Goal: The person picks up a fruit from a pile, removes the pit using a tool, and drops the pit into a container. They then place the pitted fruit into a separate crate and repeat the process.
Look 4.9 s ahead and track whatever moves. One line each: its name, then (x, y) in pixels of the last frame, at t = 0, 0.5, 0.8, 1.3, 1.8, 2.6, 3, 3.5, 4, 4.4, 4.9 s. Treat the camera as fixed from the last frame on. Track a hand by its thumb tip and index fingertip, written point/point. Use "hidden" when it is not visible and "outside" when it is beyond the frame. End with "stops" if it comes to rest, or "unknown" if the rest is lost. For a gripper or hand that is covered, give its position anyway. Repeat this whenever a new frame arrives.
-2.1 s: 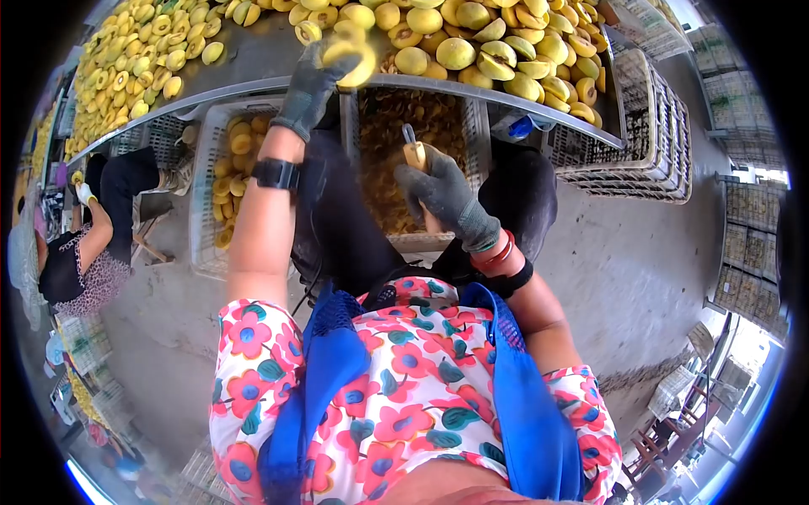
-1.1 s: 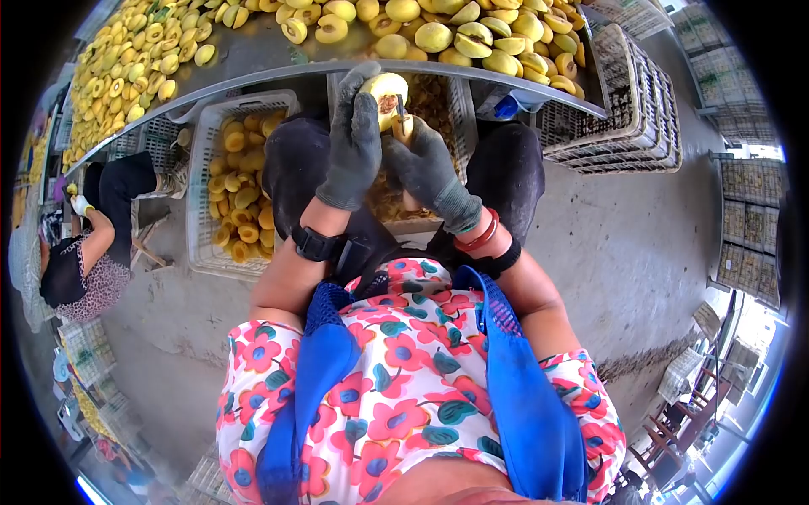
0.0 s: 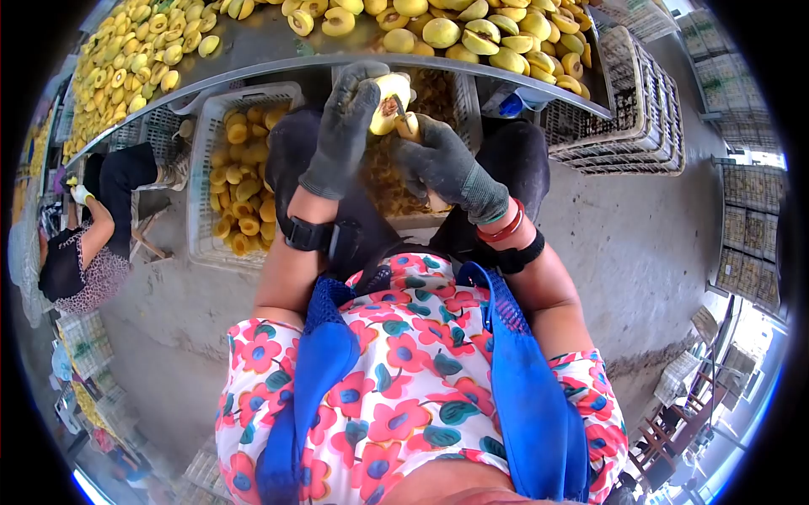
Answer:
wooden-handled pitting tool: (407, 125) (399, 123) (397, 122) (389, 126) (388, 129) (391, 132) (382, 141) (380, 146) (424, 132) (418, 147) (434, 140)
yellow peach half: (389, 101) (384, 96) (380, 96) (378, 99) (375, 103) (384, 105) (381, 107) (343, 94) (218, 169) hidden hidden
left hand: (373, 86)/(384, 66) (371, 87)/(381, 64) (369, 89)/(376, 68) (366, 88)/(377, 70) (359, 92)/(372, 74) (366, 81)/(390, 78) (347, 85)/(388, 84) (307, 71)/(354, 64) (227, 174)/(208, 159) (272, 224)/(265, 222) (243, 119)/(230, 112)
right hand: (391, 143)/(386, 143) (390, 146)/(382, 128) (385, 152)/(379, 132) (381, 142)/(374, 115) (377, 145)/(371, 130) (376, 152)/(377, 156) (370, 171)/(375, 177) (371, 171)/(367, 169) (411, 146)/(414, 145) (408, 161)/(413, 163) (419, 151)/(430, 147)

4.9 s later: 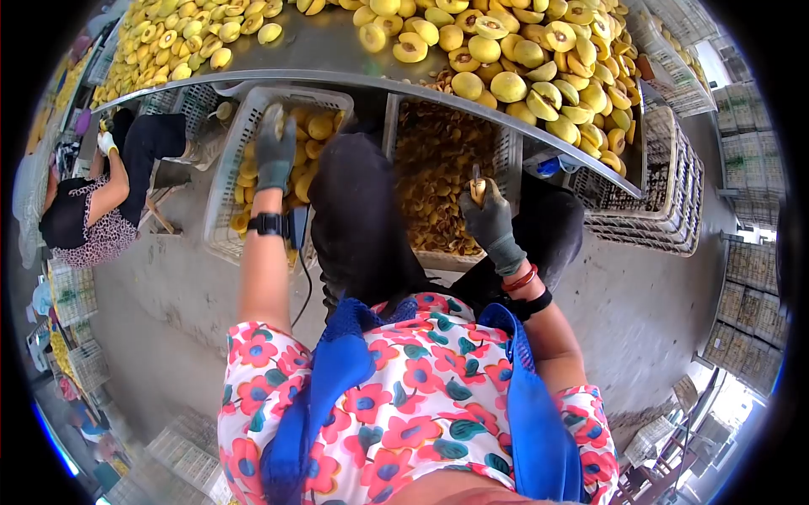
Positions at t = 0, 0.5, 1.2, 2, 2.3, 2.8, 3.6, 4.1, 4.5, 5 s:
wooden-handled pitting tool: (478, 189) (473, 195) (459, 167) (470, 179) (471, 183) (471, 187) (470, 187) (469, 188) (466, 188) (468, 199)
yellow peach half: (372, 37) (362, 49) (438, 116) (467, 153) (466, 157) (465, 163) (462, 158) (465, 161) (464, 159) (465, 168)
left hand: (292, 120)/(280, 109) (362, 50)/(359, 31) (435, 112)/(439, 92) (460, 156)/(457, 126) (460, 156)/(458, 128) (461, 166)/(458, 131) (458, 160)/(459, 134) (463, 165)/(463, 133) (461, 161)/(461, 133) (453, 161)/(469, 140)
right hand: (462, 197)/(472, 194) (461, 201)/(469, 198) (443, 181)/(448, 173) (449, 186)/(446, 178) (452, 195)/(443, 193) (452, 204)/(446, 204) (452, 201)/(448, 206) (451, 206)/(447, 211) (450, 202)/(451, 209) (458, 222)/(455, 227)

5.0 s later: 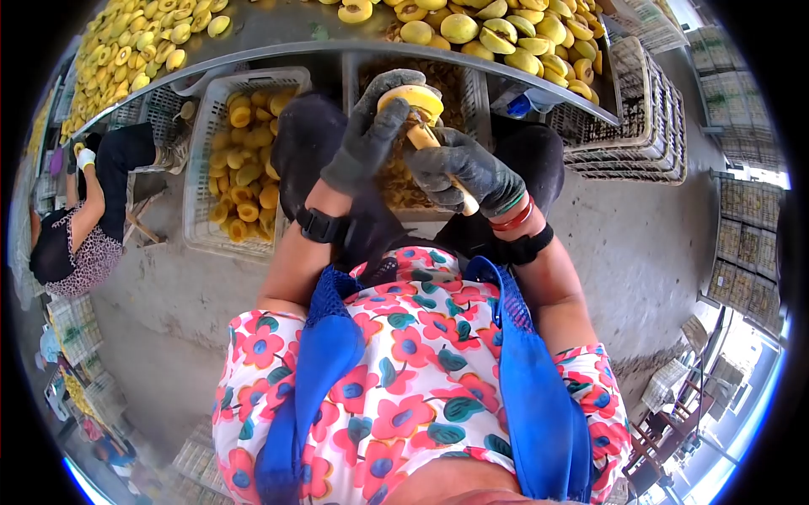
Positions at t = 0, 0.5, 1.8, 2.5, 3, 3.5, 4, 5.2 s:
wooden-handled pitting tool: (422, 136) (416, 149) (433, 150) (462, 92) (473, 101) (434, 119) (434, 119) (428, 142)
yellow peach half: (411, 104) (208, 134) hidden hidden hidden hidden hidden hidden
yellow peach half: (355, 11) (355, 11) (357, 13) (421, 67) (427, 94) (413, 89) (421, 89) (424, 105)
left hand: (399, 99)/(415, 79) (219, 120)/(201, 118) (357, 19)/outside (414, 73)/(415, 52) (435, 102)/(417, 77) (390, 78)/(400, 61) (422, 99)/(409, 69) (419, 110)/(428, 82)
right hand: (415, 161)/(414, 168) (404, 165)/(406, 166) (418, 163)/(424, 157) (432, 98)/(454, 87) (440, 108)/(454, 103) (420, 133)/(425, 117) (413, 131)/(413, 121) (418, 165)/(414, 173)

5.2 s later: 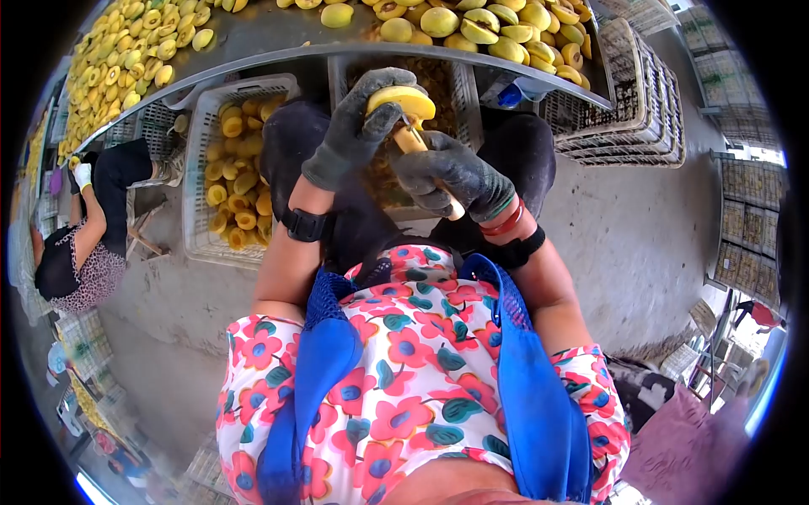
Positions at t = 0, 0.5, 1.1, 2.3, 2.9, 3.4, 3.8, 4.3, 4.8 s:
wooden-handled pitting tool: (410, 140) (414, 144) (410, 149) (432, 96) (432, 106) (416, 117) (411, 114) (414, 116) (418, 114)
yellow peach half: (401, 104) (301, 98) hidden hidden hidden hidden hidden hidden hidden
yellow peach half: (336, 15) (336, 15) (336, 15) (374, 37) (390, 72) (395, 82) (392, 82) (393, 84) (400, 82)
left hand: (398, 108)/(407, 79) (264, 100)/(279, 81) (250, 203)/(233, 206) (387, 75)/(371, 10) (387, 79)/(369, 47) (388, 84)/(379, 61) (394, 90)/(379, 59) (394, 94)/(380, 61) (400, 98)/(383, 56)
right hand: (401, 165)/(398, 173) (404, 166)/(403, 167) (399, 167)/(403, 165) (413, 109)/(408, 113) (415, 120)/(419, 105) (399, 130)/(401, 117) (392, 129)/(389, 123) (391, 130)/(387, 127) (396, 125)/(398, 115)

